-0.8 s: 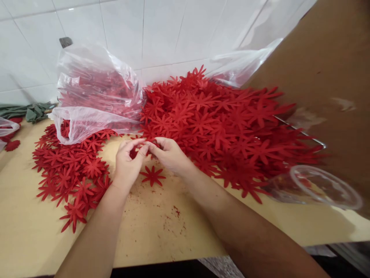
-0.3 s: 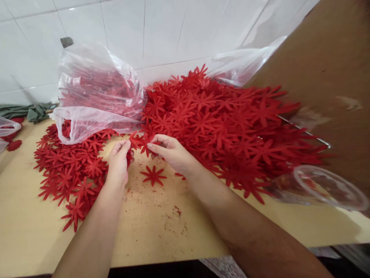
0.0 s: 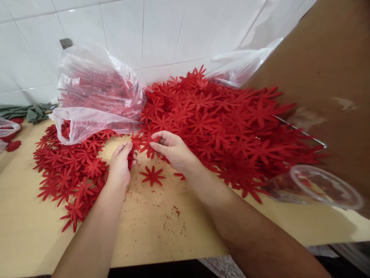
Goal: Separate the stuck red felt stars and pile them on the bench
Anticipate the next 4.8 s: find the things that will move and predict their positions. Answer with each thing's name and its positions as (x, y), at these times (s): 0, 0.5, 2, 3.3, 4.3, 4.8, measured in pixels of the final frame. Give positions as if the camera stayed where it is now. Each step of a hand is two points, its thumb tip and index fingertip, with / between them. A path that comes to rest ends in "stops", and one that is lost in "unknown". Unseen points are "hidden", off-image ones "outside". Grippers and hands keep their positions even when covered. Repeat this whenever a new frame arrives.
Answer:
bunch of red felt stars: (139, 144) (143, 144) (139, 143) (142, 144) (130, 142) (134, 144)
left hand: (134, 142)/(130, 146) (143, 150)/(149, 149) (139, 145)/(136, 150) (148, 147)/(146, 146) (128, 140)/(125, 146) (135, 143)/(135, 146)
right hand: (147, 144)/(153, 140) (146, 142)/(153, 140) (149, 141)/(157, 139) (146, 142)/(149, 140) (148, 140)/(151, 137) (151, 136)/(151, 136)

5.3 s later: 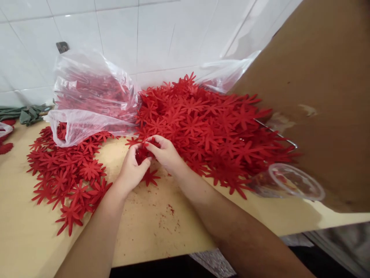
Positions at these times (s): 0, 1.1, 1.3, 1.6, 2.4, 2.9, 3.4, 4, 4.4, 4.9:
bunch of red felt stars: (140, 150) (128, 148) (128, 147) (128, 146) (138, 148) (137, 150) (136, 148) (137, 148) (130, 146) (134, 147)
single red felt star: (150, 178) (144, 177) (146, 175) (183, 123) hidden hidden hidden hidden hidden hidden
small stack of red felt stars: hidden hidden hidden hidden hidden (153, 145) (153, 147) (152, 151) (165, 148) (151, 153)
left hand: (150, 157)/(145, 145) (125, 146)/(121, 140) (128, 147)/(125, 138) (129, 144)/(129, 144) (141, 146)/(140, 151) (142, 150)/(143, 146) (138, 144)/(136, 153) (143, 148)/(141, 151) (131, 146)/(130, 146) (137, 145)/(135, 145)
right hand: (143, 144)/(147, 144) (146, 176)/(146, 169) (151, 169)/(149, 170) (176, 126)/(178, 127) (156, 147)/(155, 141) (150, 138)/(156, 140) (153, 136)/(155, 144) (147, 144)/(151, 145) (157, 137)/(161, 138) (146, 145)/(147, 144)

